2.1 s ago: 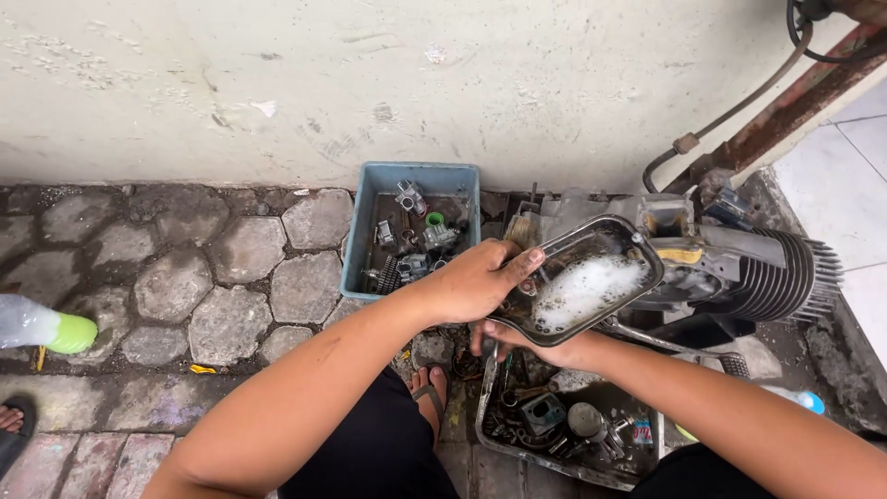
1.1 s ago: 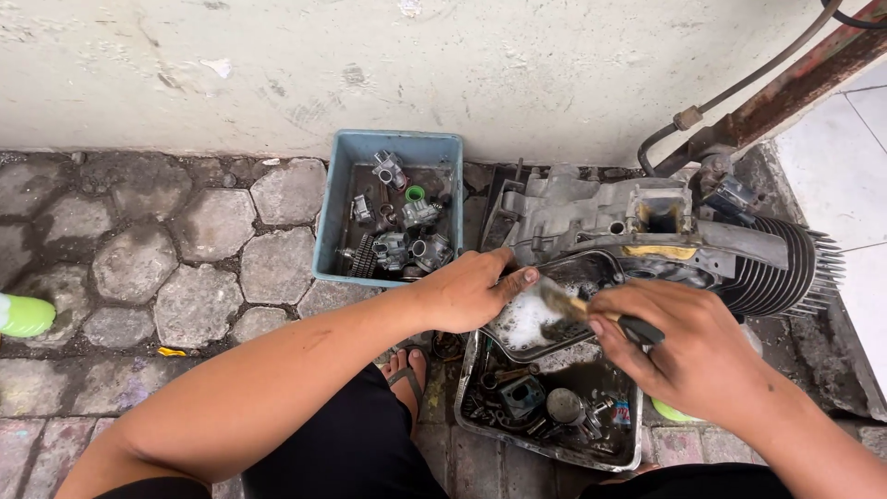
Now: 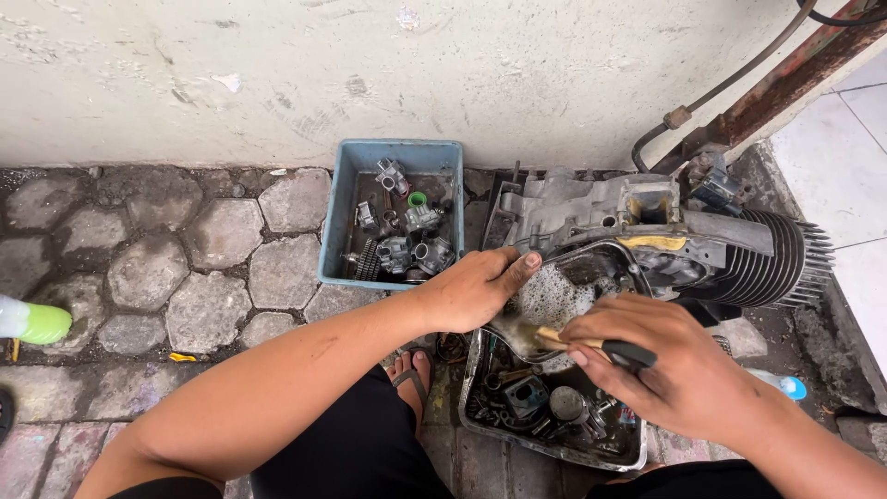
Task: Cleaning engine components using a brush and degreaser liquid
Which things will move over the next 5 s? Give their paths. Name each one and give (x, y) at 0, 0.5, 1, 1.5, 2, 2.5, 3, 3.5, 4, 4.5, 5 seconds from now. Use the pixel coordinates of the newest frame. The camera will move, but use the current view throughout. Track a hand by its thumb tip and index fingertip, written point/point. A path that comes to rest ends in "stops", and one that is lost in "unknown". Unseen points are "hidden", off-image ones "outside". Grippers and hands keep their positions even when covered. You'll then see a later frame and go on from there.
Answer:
small rectangular metal tray: (568, 299) (591, 315) (635, 359) (563, 306) (571, 300) (568, 280) (558, 288) (563, 299) (565, 305) (564, 303) (561, 290)
wooden paintbrush with black handle tip: (575, 342) (538, 379) (576, 341) (616, 302) (601, 339) (632, 299) (633, 311) (632, 330) (623, 336) (652, 299) (650, 288)
left hand: (536, 262)/(528, 298) (549, 274)/(541, 302) (588, 307)/(549, 342) (539, 269)/(534, 293) (533, 262)/(530, 283) (521, 240)/(535, 253) (530, 253)/(515, 269) (543, 266)/(523, 269) (544, 268)/(526, 269) (546, 269)/(521, 272) (540, 259)/(515, 266)
right hand: (571, 354)/(559, 335) (534, 428)/(534, 403) unknown

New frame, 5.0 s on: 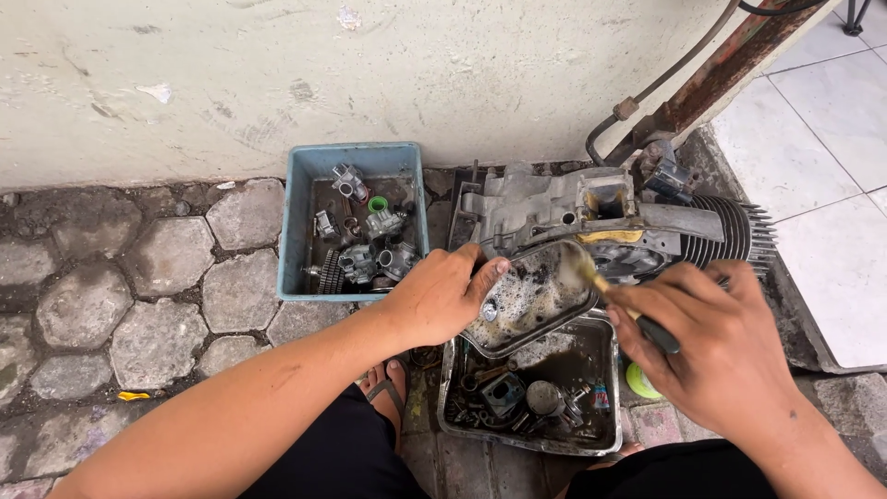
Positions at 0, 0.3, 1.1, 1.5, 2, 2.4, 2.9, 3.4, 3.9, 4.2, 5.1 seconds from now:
small rectangular metal tray: (529, 297) (528, 306) (553, 294) (558, 300) (553, 305) (554, 303) (553, 305) (554, 304) (542, 295) (545, 295) (548, 302)
wooden paintbrush with black handle tip: (617, 297) (617, 322) (567, 348) (564, 359) (575, 356) (572, 349) (586, 351) (579, 352) (614, 316) (622, 317) (623, 320)
left hand: (506, 269)/(482, 275) (507, 270)/(484, 279) (509, 258)/(512, 281) (514, 263)/(512, 286) (519, 268)/(504, 278) (520, 266)/(506, 290) (521, 267)/(506, 280) (522, 268)/(507, 283) (518, 272)/(499, 269) (520, 271)/(498, 268) (518, 263)/(501, 284)
right hand: (611, 320)/(612, 302) (607, 332)/(604, 310) (573, 368)/(556, 352) (570, 380)/(546, 353) (576, 365)/(567, 346) (571, 368)/(559, 340) (586, 363)/(567, 338) (585, 372)/(570, 354) (606, 331)/(610, 316) (613, 336)/(612, 321) (625, 337)/(614, 310)

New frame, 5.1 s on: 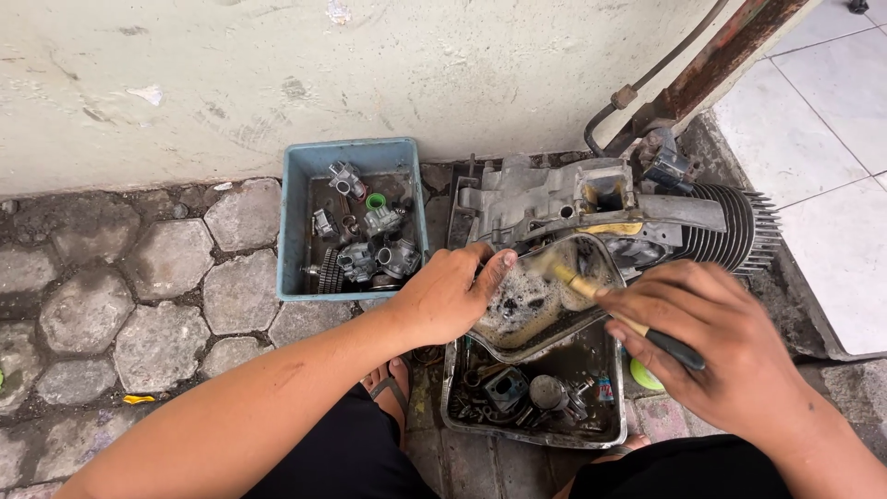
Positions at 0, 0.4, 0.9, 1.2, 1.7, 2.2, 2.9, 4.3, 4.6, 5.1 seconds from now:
small rectangular metal tray: (545, 295) (555, 307) (555, 299) (559, 299) (562, 300) (553, 297) (546, 294) (560, 301) (557, 306) (554, 310)
wooden paintbrush with black handle tip: (621, 313) (590, 346) (653, 299) (581, 330) (575, 342) (632, 315) (596, 326) (615, 329) (609, 349) (615, 331)
left hand: (513, 256)/(497, 278) (518, 260)/(507, 296) (517, 259)/(516, 278) (523, 254)/(513, 293) (522, 257)/(518, 282) (525, 264)/(511, 271) (516, 264)/(500, 260) (528, 270)/(511, 274) stops
right hand: (623, 330)/(612, 302) (585, 364)/(575, 339) (623, 316)/(631, 304) (568, 367)/(553, 332) (570, 369)/(548, 331) (610, 334)/(613, 315) (607, 353)/(594, 332) (598, 366)/(594, 335) (596, 365)/(588, 337) (616, 344)/(610, 328)

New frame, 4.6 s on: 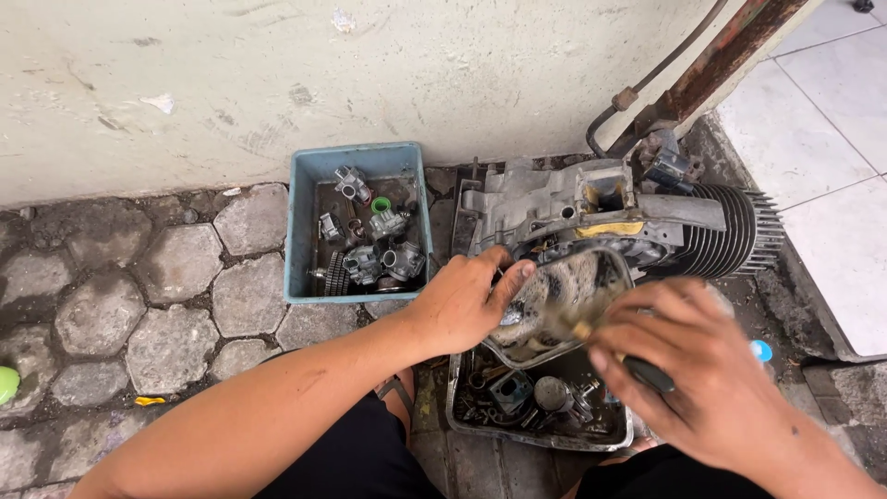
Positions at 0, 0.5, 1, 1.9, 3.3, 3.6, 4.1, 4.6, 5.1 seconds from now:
wooden paintbrush with black handle tip: (607, 347) (613, 329) (630, 306) (599, 338) (577, 351) (571, 347) (580, 352) (567, 362) (585, 338)
left hand: (529, 272)/(514, 270) (528, 271)/(510, 273) (530, 272)/(512, 271) (532, 279)/(512, 295) (522, 264)/(502, 280) (521, 262)/(502, 290) (524, 267)/(498, 298) (525, 269)/(505, 294) (526, 271)/(507, 284)
right hand: (594, 362)/(586, 335) (614, 341)/(609, 326) (617, 340)/(613, 309) (601, 368)/(577, 332) (581, 378)/(554, 339) (569, 380)/(546, 341) (574, 372)/(554, 339) (563, 381)/(542, 357) (585, 367)/(563, 340)

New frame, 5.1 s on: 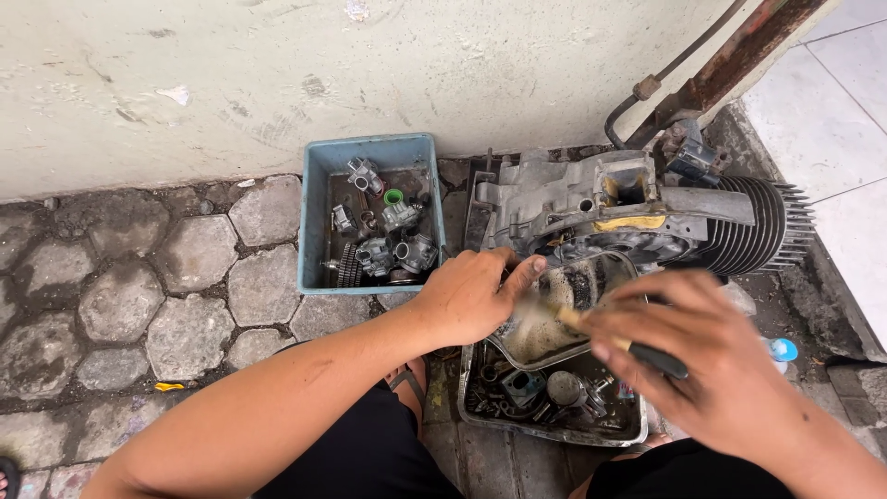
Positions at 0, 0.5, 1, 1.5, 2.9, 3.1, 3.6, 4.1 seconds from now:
small rectangular metal tray: (563, 309) (562, 303) (562, 298) (562, 294) (580, 306) (576, 304) (572, 308) (563, 291)
wooden paintbrush with black handle tip: (603, 334) (601, 341) (624, 334) (657, 306) (602, 343) (601, 345) (647, 332) (665, 301)
left hand: (541, 264)/(521, 277) (537, 259)/(511, 276) (536, 254)/(509, 266) (532, 254)/(511, 268) (543, 259)/(531, 295) (542, 257)/(536, 287) (544, 261)/(537, 276) (535, 253)/(510, 257)
right hand: (602, 364)/(580, 335) (602, 372)/(578, 332) (627, 354)/(607, 329) (635, 322)/(636, 306) (593, 374)/(570, 337) (590, 381)/(573, 343) (632, 344)/(622, 328) (647, 317)/(645, 301)

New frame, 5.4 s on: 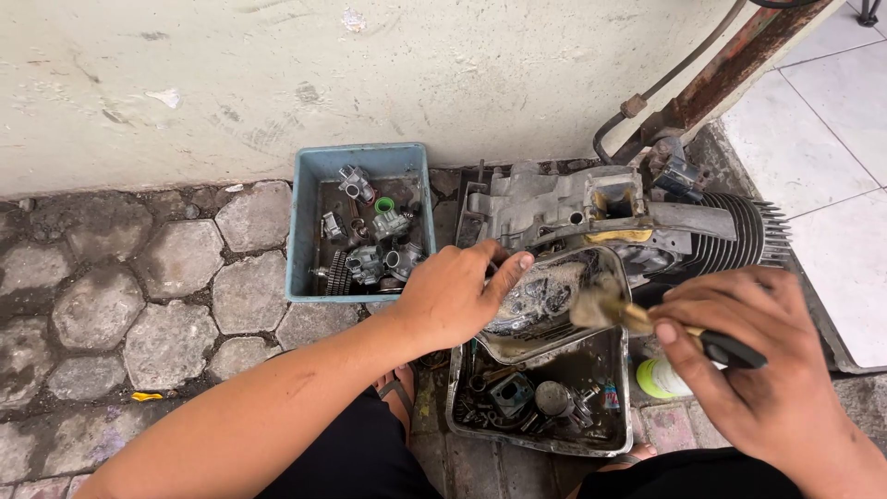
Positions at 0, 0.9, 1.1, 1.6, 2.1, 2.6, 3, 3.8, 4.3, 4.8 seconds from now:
small rectangular metal tray: (552, 302) (563, 314) (565, 318) (564, 317) (568, 313) (557, 314) (556, 309) (563, 325) stops
wooden paintbrush with black handle tip: (665, 328) (594, 354) (597, 358) (601, 359) (590, 372) (610, 357) (669, 320) (604, 366) (602, 368) (591, 374)
left hand: (528, 262)/(507, 265) (538, 274)/(517, 279) (537, 273)/(517, 286) (538, 270)/(517, 299) (535, 266)/(524, 307) (533, 267)/(513, 282) (531, 270)/(504, 277) (540, 279)/(514, 287) (543, 280)/(532, 299) (533, 269)/(520, 313)
right hand: (654, 331)/(657, 320) (579, 385)/(573, 356) (589, 387)/(575, 356) (590, 383)/(575, 351) (582, 386)/(563, 358) (609, 381)/(592, 342) (651, 329)/(653, 318) (596, 394)/(580, 365) (587, 393)/(580, 367) (580, 388)/(574, 364)

